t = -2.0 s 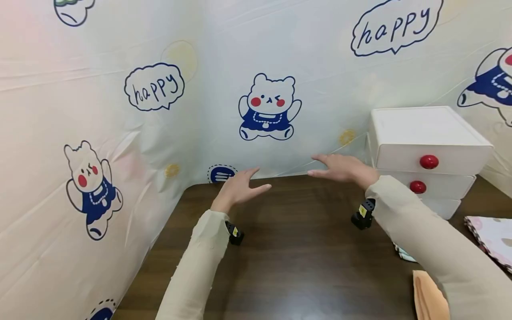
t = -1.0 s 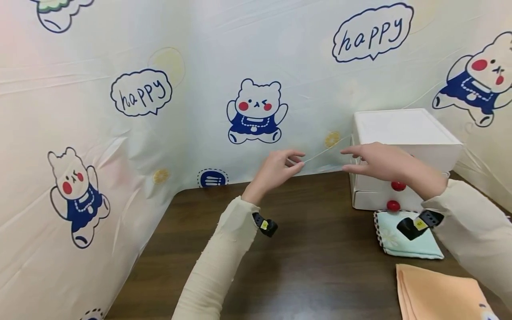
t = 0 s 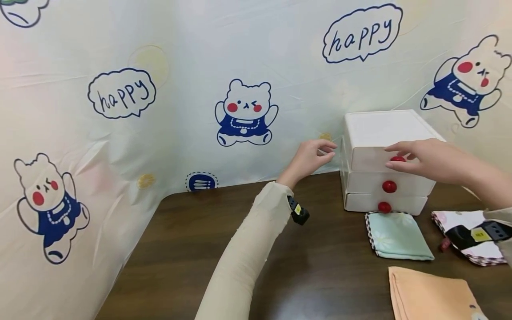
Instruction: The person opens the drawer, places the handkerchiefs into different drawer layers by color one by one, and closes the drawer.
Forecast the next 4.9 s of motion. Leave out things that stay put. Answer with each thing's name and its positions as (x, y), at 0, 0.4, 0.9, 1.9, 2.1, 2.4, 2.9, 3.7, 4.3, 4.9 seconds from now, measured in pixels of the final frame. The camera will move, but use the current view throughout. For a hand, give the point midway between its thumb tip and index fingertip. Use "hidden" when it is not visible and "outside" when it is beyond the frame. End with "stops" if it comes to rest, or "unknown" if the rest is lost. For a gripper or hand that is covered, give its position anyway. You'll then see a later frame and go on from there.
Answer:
white drawer with red knob: (398, 159) (398, 159) (398, 159) (397, 158) (398, 159) (397, 158) (400, 163) (406, 171) (409, 176) (412, 181)
left hand: (330, 151) (339, 147) (347, 148) stops
right hand: (379, 159) (394, 159) (400, 163) (390, 162) (388, 161) (389, 163) (393, 170) (400, 187) (404, 195) (406, 204)

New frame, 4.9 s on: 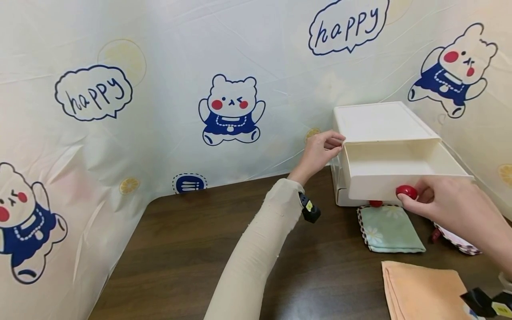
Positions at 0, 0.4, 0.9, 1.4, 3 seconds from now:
right hand: (397, 200) (397, 204) (398, 204) (400, 205) (435, 243)

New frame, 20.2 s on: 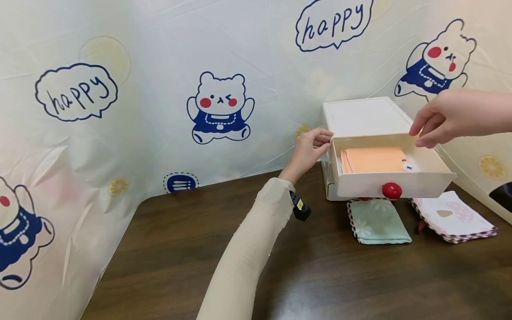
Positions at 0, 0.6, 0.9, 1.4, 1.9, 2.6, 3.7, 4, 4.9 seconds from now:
white drawer with red knob: (390, 177) (390, 177) (390, 177) (390, 177) (390, 177) (391, 177) (386, 170) (384, 166) (378, 158)
right hand: (409, 142) (421, 164) (417, 179) (410, 190) (403, 197) (391, 198) (387, 186) (384, 180) (379, 168)

